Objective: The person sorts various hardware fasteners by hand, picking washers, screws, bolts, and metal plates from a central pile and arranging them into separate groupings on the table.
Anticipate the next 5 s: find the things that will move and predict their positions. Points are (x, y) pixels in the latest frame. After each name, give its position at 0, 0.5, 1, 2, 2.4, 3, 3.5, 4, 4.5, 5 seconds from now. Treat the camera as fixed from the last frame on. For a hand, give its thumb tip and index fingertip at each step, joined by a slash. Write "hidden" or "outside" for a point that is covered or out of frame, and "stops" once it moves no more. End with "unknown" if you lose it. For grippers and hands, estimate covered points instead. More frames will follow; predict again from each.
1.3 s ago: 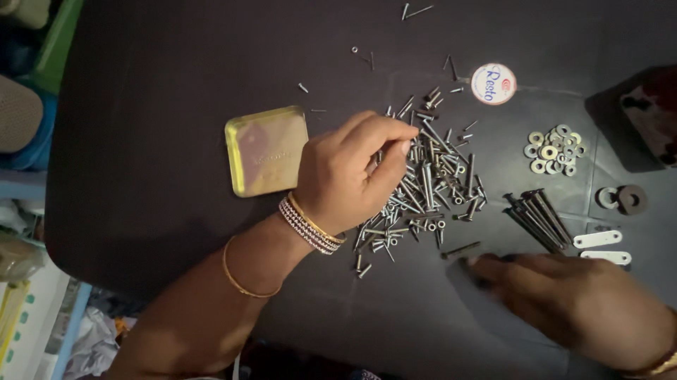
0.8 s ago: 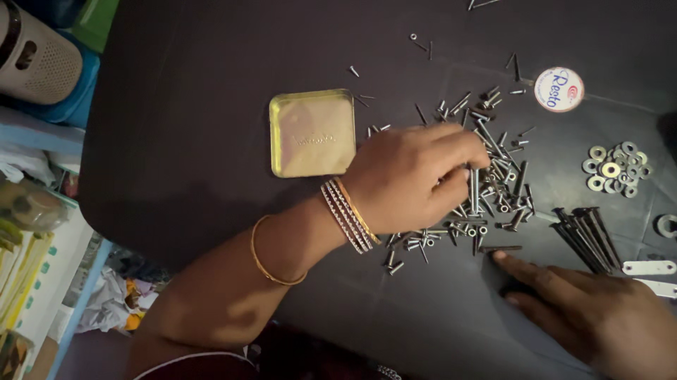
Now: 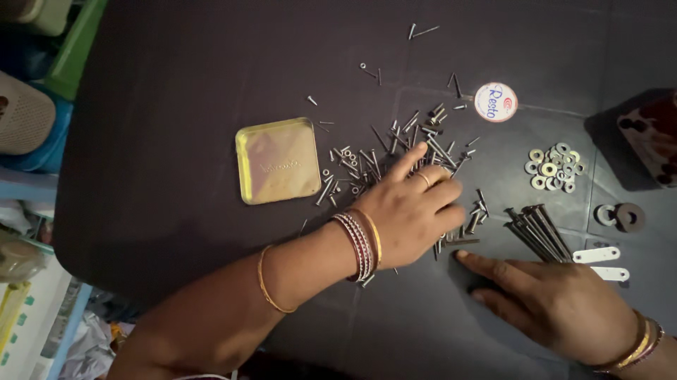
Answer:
long dark steel bolt: hidden hidden (488, 251) (667, 200) hidden hidden hidden (583, 192) (530, 230) (492, 198)
left hand: (442, 224)/(449, 216) (434, 194)/(437, 182) (471, 263)/(466, 236) (414, 149)/(417, 138) (419, 170)/(422, 159) (418, 174)/(411, 173) (426, 188)/(412, 181) (418, 195)/(410, 186) (433, 196)/(426, 190) (450, 203)/(458, 190)
right hand: (480, 303)/(458, 253) (484, 299)/(465, 258) (510, 279)/(502, 246) (640, 213)/outside (589, 218)/(606, 195) (584, 214)/(580, 188) (582, 211)/(579, 187) (581, 210)/(595, 185) (538, 249)/(543, 225) (513, 214)/(495, 194)

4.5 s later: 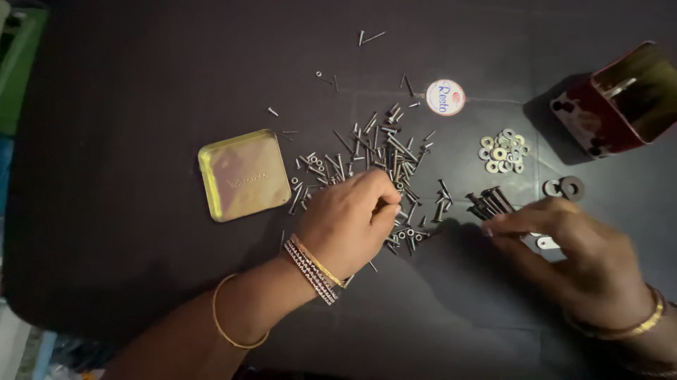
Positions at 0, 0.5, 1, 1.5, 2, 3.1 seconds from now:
long dark steel bolt: (490, 230) (453, 201) (465, 155) (477, 109) stops
shiny silver bolt: hidden hidden (405, 209) (425, 214) hidden (475, 102)
left hand: (396, 204)/(389, 199) (412, 211)/(418, 197) (423, 216)/(424, 198) (416, 214)/(417, 199) (420, 226)/(416, 183) (341, 188)/(363, 181)
right hand: (501, 246)/(502, 223) (474, 214)/(455, 196) (489, 124)/(486, 114) (474, 195)/(473, 174) (480, 185)/(468, 168) (509, 129)/(493, 109)

